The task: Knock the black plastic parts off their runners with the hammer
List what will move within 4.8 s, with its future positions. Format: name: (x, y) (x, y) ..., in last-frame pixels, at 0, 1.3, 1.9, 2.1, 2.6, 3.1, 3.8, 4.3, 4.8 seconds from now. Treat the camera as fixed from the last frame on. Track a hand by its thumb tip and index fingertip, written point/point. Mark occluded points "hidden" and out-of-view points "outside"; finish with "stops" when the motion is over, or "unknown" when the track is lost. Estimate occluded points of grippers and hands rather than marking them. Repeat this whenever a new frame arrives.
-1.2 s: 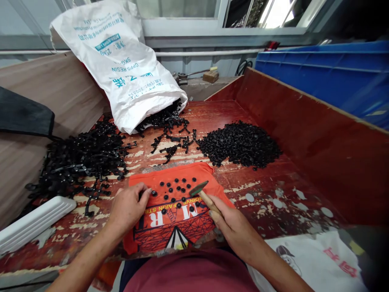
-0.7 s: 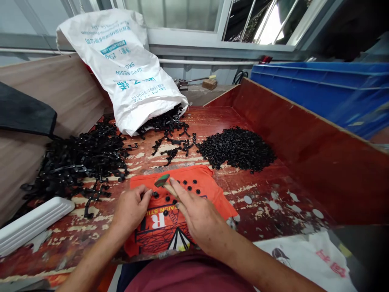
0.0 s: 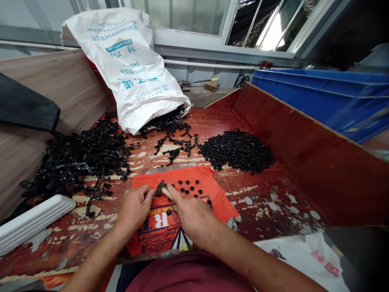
small hammer with wooden handle: (167, 193) (204, 204) (203, 203) (201, 204) (200, 204) (200, 204) (184, 185) (180, 182) (176, 180)
black plastic runner: (150, 193) (161, 177) (164, 178) (164, 178) (164, 178) (164, 179) (165, 177) (164, 173) (161, 182)
left hand: (154, 189)/(149, 201) (169, 183)/(166, 179) (169, 180)/(165, 174) (169, 180)/(164, 173) (169, 179)/(165, 173) (168, 182)/(165, 176) (169, 181)/(162, 177) stops
right hand: (178, 204)/(167, 183) (210, 214)/(199, 193) (209, 213)/(198, 195) (207, 214)/(198, 194) (206, 214)/(197, 195) (206, 215)/(197, 196) (192, 197)/(182, 175) unknown

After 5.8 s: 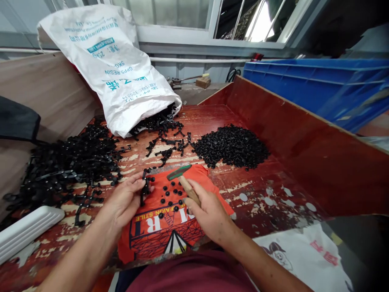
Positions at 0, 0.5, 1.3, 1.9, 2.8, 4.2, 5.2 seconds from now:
small hammer with wooden handle: (188, 189) (175, 186) (201, 194) (198, 196) (174, 187) (175, 177) (190, 199)
black plastic runner: (145, 185) (160, 192) (150, 182) (152, 182) (152, 179) (151, 175) (145, 192)
left hand: (148, 184)/(144, 173) (162, 184)/(157, 182) (162, 184)/(154, 180) (164, 185)/(155, 183) (163, 181)/(158, 186) (157, 176)/(156, 183) (157, 197)/(148, 195)
right hand: (185, 198)/(180, 182) (169, 195)/(167, 190) (198, 203)/(195, 203) (199, 203)/(191, 197) (182, 199)/(171, 179) (185, 191)/(175, 166) (193, 209)/(183, 193)

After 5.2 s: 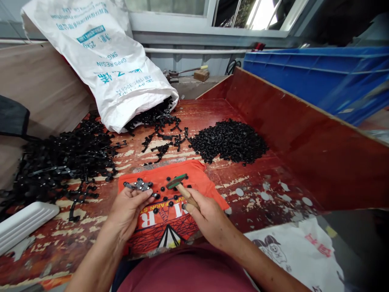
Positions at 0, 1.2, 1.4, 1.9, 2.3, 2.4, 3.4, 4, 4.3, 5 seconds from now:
small hammer with wooden handle: (185, 194) (179, 196) (169, 198) (170, 198) (178, 193) (176, 193) (165, 196) (165, 198) (163, 200) (207, 189)
left hand: (152, 192)/(143, 190) (159, 189)/(143, 190) (159, 189)/(143, 192) (154, 191)/(146, 192) (155, 190)/(147, 189) (155, 190)/(145, 192) (152, 191)/(145, 191) (151, 191)/(145, 191) (153, 192)/(147, 193) (127, 198)/(125, 199)
right hand: (188, 204)/(179, 188) (185, 205)/(175, 188) (178, 208)/(170, 190) (178, 209)/(170, 189) (183, 200)/(173, 182) (180, 203)/(171, 181) (174, 209)/(163, 186) (176, 210)/(164, 188) (174, 212)/(163, 190) (211, 196)/(202, 179)

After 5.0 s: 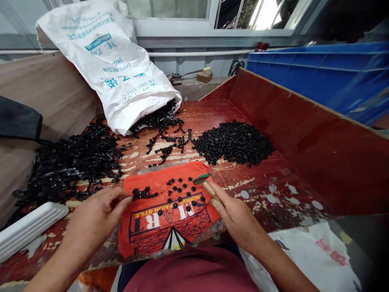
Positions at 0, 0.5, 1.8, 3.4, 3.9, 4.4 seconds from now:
small hammer with wooden handle: (211, 191) (249, 198) stops
black plastic runner: (141, 194) (141, 194) (133, 230) (136, 230) (120, 248) hidden
left hand: (134, 199)/(131, 200) (146, 195)/(148, 192) (132, 232)/(130, 226) (141, 224)/(140, 220) (122, 237)/(124, 228) unknown
right hand: (216, 198)/(207, 181) (196, 182)/(187, 181) (186, 258)/(182, 269) (169, 224)/(171, 225) (182, 271)/(169, 266) (194, 276)/(189, 279)

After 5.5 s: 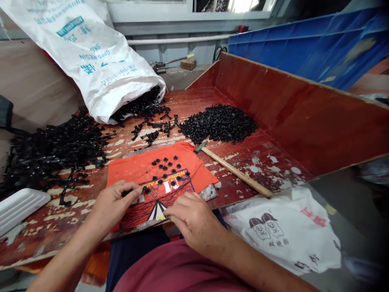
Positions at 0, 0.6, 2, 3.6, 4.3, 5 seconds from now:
small hammer with wooden handle: (231, 169) (231, 169) (179, 187) (223, 168) (217, 169) (219, 169)
black plastic runner: hidden hidden hidden hidden (121, 142) (133, 159)
left hand: (141, 189)/(139, 198) (142, 189)/(140, 200) (142, 190)/(139, 196) (66, 118)/(60, 118) (128, 134)/(127, 134) (147, 159)/(141, 166)
right hand: (172, 215)/(165, 218) (170, 215)/(165, 218) (198, 199)/(177, 182) (228, 174)/(225, 163) (223, 175)/(217, 165) (225, 177)/(219, 165)

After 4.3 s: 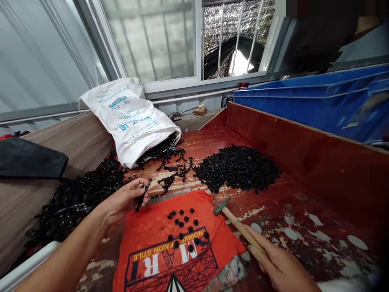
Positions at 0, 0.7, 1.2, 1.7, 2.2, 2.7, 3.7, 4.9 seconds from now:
small hammer with wooden handle: (242, 230) (244, 232) (242, 233) (243, 232) (243, 232) (242, 232) (196, 231) (217, 236)
black plastic runner: (142, 195) (151, 214) (159, 219) (147, 226) (154, 231) (157, 232) (145, 227) (165, 238)
left hand: (149, 189)/(147, 185) (164, 216)/(158, 223) (166, 223)/(163, 225) (152, 224)/(149, 234) (159, 228)/(151, 236) (160, 231)/(153, 238) (149, 226)/(143, 234) (169, 236)/(161, 244)
right hand: (251, 242)/(241, 223) (254, 246)/(243, 224) (253, 247)/(241, 224) (252, 247)/(242, 225) (253, 247)/(241, 225) (253, 247)/(239, 223) (215, 246)/(199, 223) (235, 254)/(220, 228)

